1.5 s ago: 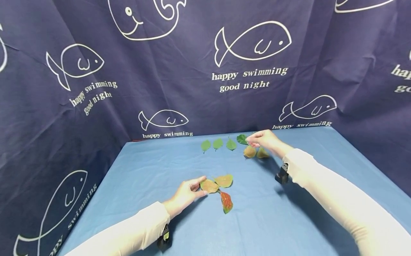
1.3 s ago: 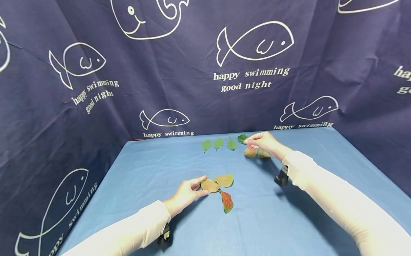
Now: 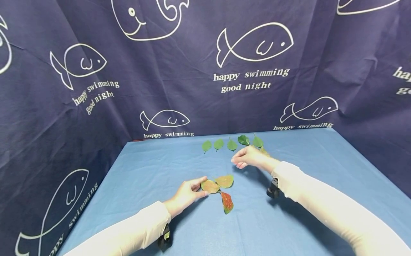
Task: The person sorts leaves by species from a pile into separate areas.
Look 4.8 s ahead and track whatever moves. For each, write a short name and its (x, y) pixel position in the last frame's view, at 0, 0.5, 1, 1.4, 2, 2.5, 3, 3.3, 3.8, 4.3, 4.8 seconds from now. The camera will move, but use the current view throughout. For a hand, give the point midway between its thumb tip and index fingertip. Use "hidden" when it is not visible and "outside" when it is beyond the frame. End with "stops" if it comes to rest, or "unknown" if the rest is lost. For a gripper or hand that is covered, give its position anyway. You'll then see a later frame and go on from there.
yellow leaf with green edge: (225, 181) (225, 181) (226, 183) (228, 182) (228, 180) (230, 167) (232, 150) (235, 146) (236, 146) (234, 152) (235, 155)
right hand: (236, 162) (233, 173) (235, 179) (235, 179) (234, 176) (236, 163) (240, 148) (243, 143) (243, 144) (243, 149) (245, 150)

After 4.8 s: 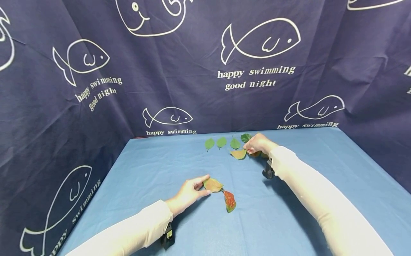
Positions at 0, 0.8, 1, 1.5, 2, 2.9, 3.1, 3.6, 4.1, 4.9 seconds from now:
oval yellow-brown leaf: (213, 185) (213, 185) (213, 185) (214, 186) (214, 185) (214, 186) (214, 186) (211, 186) (206, 184) (205, 182)
red leaf with green tip: (230, 201) (230, 201) (230, 201) (230, 201) (230, 201) (230, 202) (228, 202) (221, 204) (221, 208) (213, 202)
left hand: (215, 184) (214, 183) (214, 182) (213, 180) (212, 180) (212, 184) (212, 184) (209, 184) (205, 182) (203, 182)
right hand: (249, 149) (250, 145) (249, 144) (245, 150) (233, 164) (234, 193) (234, 195) (229, 196) (223, 197) (225, 201)

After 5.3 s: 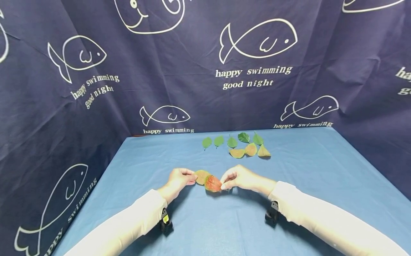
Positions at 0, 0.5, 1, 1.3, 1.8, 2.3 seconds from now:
oval yellow-brown leaf: (202, 177) (202, 166) (198, 159) (200, 157) (202, 154) (203, 155)
red leaf with green tip: (213, 184) (217, 163) (221, 153) stops
left hand: (200, 177) (200, 167) (197, 161) (198, 158) (200, 154) (201, 155)
right hand: (225, 188) (228, 167) (229, 160) (228, 159) (229, 157) (225, 157)

